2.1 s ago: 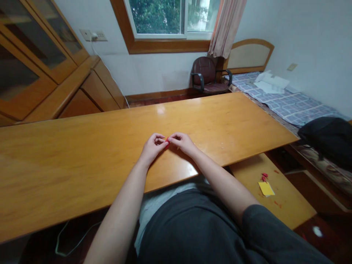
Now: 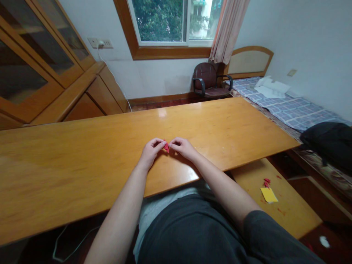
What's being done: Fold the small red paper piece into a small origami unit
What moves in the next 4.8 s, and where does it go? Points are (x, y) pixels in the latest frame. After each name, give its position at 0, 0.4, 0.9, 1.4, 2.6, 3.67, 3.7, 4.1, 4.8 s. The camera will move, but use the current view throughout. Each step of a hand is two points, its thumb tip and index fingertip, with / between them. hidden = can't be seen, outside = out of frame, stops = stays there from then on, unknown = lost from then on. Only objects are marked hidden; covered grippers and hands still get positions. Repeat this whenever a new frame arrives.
small red folded paper: (167, 147) (167, 148) (168, 144) (171, 141) stops

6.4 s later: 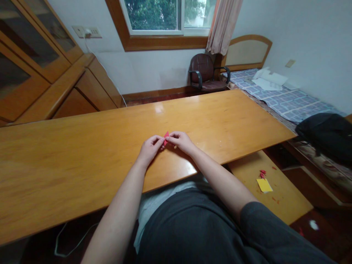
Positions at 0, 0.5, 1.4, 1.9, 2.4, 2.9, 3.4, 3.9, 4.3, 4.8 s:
right hand: (166, 138)/(167, 142) (166, 137)/(168, 141) (166, 139)/(166, 142) (166, 140)/(166, 143) (167, 137)/(168, 141) (167, 137)/(169, 137) (167, 138)/(167, 140) (167, 139)/(168, 140) (171, 134)/(172, 136) (169, 135)/(169, 138)

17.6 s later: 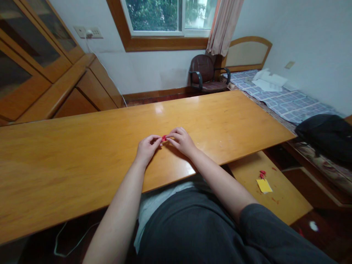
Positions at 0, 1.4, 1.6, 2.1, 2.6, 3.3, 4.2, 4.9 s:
right hand: (168, 140)/(165, 139) (168, 140)/(167, 140) (168, 140)/(167, 141) (169, 140)/(168, 140) (171, 137)/(170, 138) (168, 139)/(168, 140) (169, 137)/(170, 138) (168, 139)/(168, 132)

